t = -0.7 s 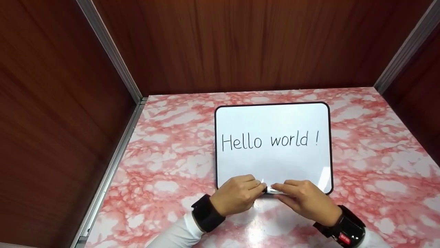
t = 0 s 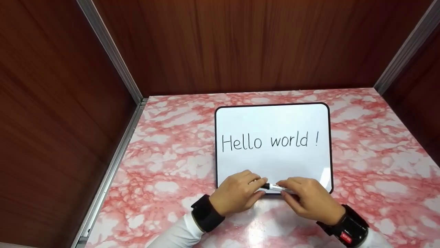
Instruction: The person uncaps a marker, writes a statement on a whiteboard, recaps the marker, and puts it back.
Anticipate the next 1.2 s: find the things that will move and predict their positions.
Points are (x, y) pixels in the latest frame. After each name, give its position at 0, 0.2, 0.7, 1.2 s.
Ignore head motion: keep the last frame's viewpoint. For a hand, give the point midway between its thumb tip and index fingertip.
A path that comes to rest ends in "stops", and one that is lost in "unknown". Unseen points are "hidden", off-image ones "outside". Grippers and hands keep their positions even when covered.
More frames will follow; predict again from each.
white marker with black cap: (276, 187) (285, 177) (343, 151) (378, 161)
left hand: (269, 183) (263, 173) (228, 154) (210, 151)
right hand: (282, 187) (294, 177) (345, 154) (380, 164)

